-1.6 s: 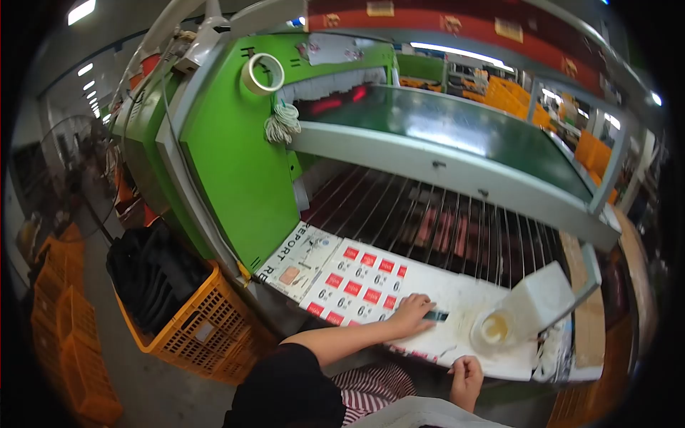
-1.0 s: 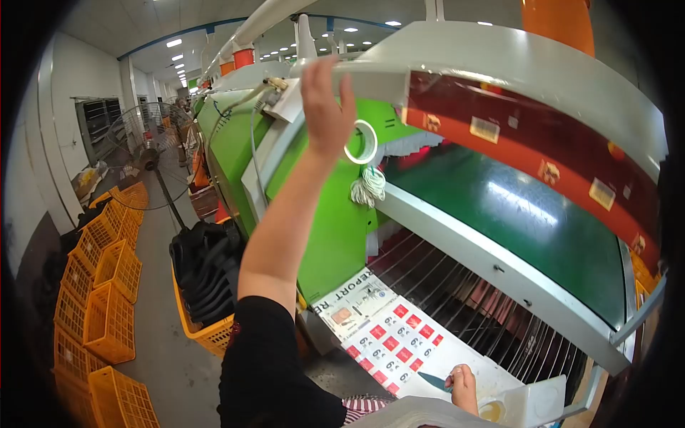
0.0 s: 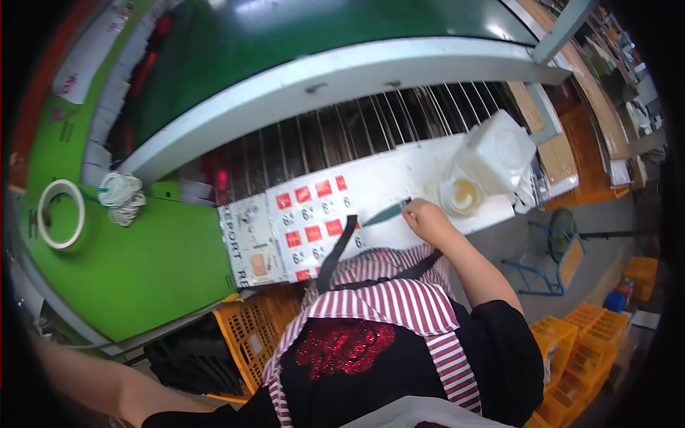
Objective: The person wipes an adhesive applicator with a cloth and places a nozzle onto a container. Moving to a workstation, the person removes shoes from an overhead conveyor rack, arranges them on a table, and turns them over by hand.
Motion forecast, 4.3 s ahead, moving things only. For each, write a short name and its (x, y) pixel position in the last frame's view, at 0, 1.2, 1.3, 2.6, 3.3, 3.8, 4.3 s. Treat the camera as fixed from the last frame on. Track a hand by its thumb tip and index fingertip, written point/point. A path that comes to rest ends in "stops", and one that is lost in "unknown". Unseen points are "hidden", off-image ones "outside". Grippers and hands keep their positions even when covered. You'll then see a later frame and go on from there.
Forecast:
green adhesive applicator brush: (385, 214) (491, 226) (501, 226) (527, 229) (528, 207) (471, 273) (491, 239)
white long-necked plastic bottle: hidden (334, 192) (331, 199) (348, 200) (340, 199) stops
crumpled white cloth: (526, 193) (526, 193) (526, 193) (526, 193) (526, 193) (451, 248) (403, 231)
right hand: (407, 218)/(406, 216) (495, 225)/(500, 221) (499, 228)/(504, 224) (542, 223)/(538, 218) (537, 196)/(534, 198) (486, 253)/(478, 251) (509, 240)/(503, 231)

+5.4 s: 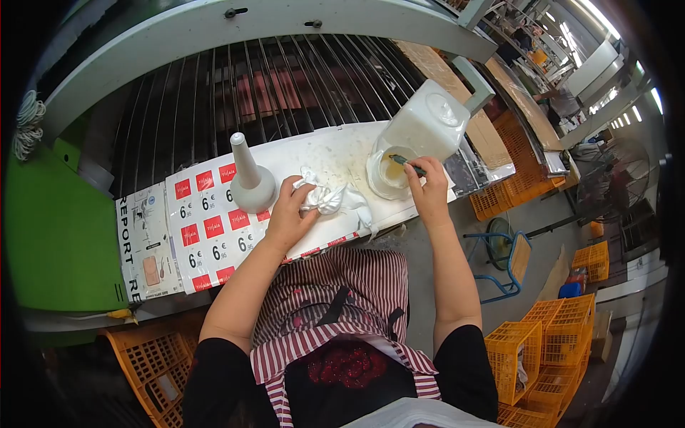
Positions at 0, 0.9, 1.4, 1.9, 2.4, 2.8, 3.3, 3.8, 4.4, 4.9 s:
right hand: (407, 167)/(411, 164) (400, 164)/(404, 160) (410, 157)/(416, 159) (419, 157)/(424, 159) (414, 155)/(419, 158) (418, 160)/(420, 161) (413, 163)/(419, 161) (402, 172)/(404, 165) (419, 161)/(419, 162) (429, 168)/(428, 167)

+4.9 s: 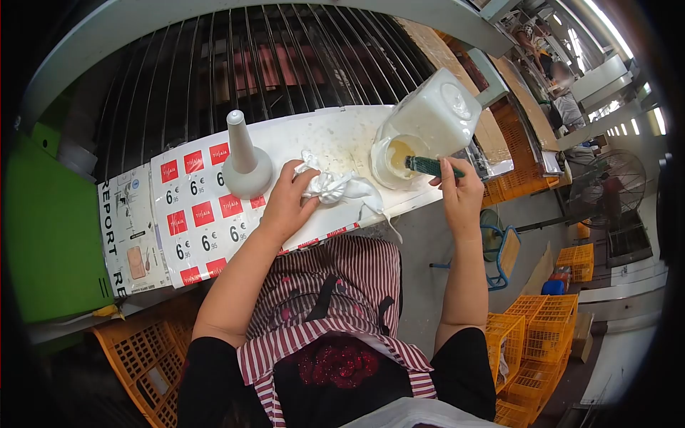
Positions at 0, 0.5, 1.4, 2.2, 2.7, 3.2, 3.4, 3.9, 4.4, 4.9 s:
crumpled white cloth: (337, 186) (338, 187) (338, 187) (337, 187) (346, 191) (372, 191) stops
left hand: (315, 200)/(315, 173) (317, 200)/(317, 173) (318, 201)/(317, 173) (317, 200)/(318, 173) (326, 206)/(327, 178) (361, 201)/(359, 179) (357, 205)/(357, 183) stops
right hand: (443, 164)/(442, 162) (439, 165)/(439, 163) (435, 159)/(435, 162) (450, 175)/(436, 177) (459, 180)/(446, 180) (470, 175)/(455, 172) (462, 177)/(447, 175) (441, 165)/(437, 164) (446, 161)/(434, 165) (443, 173)/(430, 175)

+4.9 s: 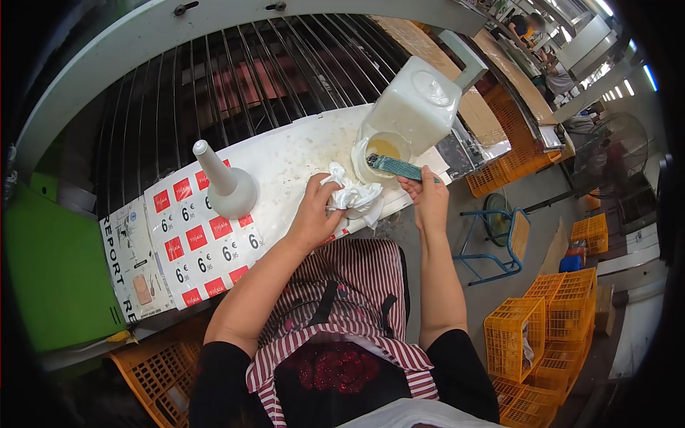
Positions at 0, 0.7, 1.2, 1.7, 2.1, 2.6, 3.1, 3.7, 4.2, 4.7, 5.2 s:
green adhesive applicator brush: (401, 168) (415, 162) (396, 172) (378, 203) (368, 216) (402, 222) (393, 198) (416, 162) (389, 147) (419, 152) (409, 144)
left hand: (341, 211)/(339, 188) (351, 209)/(342, 186) (348, 207)/(328, 173) (345, 209)/(330, 176) stops
right hand: (426, 166)/(414, 170) (444, 173)/(430, 172) (433, 178)/(417, 179) (397, 216)/(394, 206) (381, 247)/(379, 230) (419, 234)/(413, 223) (428, 202)/(412, 198) (425, 176)/(426, 164) (392, 156)/(393, 145) (427, 163)/(426, 155) (417, 153)/(418, 146)

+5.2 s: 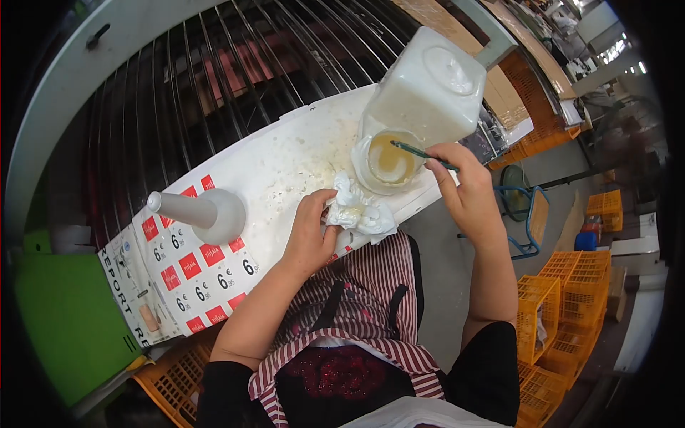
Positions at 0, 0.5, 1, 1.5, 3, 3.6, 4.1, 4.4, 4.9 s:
green adhesive applicator brush: (422, 154) (404, 158) (399, 161) (414, 151) (460, 154) (399, 207) (405, 231) (384, 245) (413, 247)
right hand: (433, 167)/(434, 156) (404, 159)/(410, 152) (400, 155)/(409, 152) (427, 141)/(427, 139) (510, 162)/(487, 150) (442, 214)/(424, 202) (437, 245)/(425, 229) (404, 264)/(402, 250) (438, 264)/(430, 247)

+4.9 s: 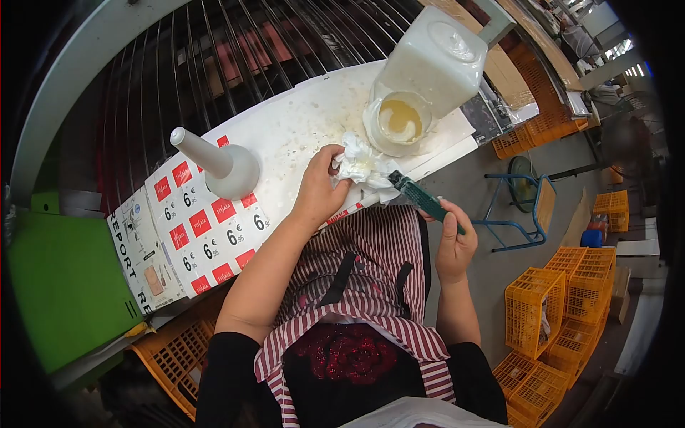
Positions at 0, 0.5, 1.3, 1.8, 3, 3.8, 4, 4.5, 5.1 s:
green adhesive applicator brush: (422, 199) (394, 202) (456, 199) (448, 135) (425, 113) (395, 113) (399, 114) (436, 125) (420, 128)
right hand: (447, 216)/(439, 201) (413, 231)/(411, 217) (490, 209)/(475, 199) (468, 143)/(461, 130) (439, 108)/(436, 105) (399, 117)/(399, 108) (406, 123)/(403, 114) (452, 134)/(444, 127) (437, 136)/(431, 126)

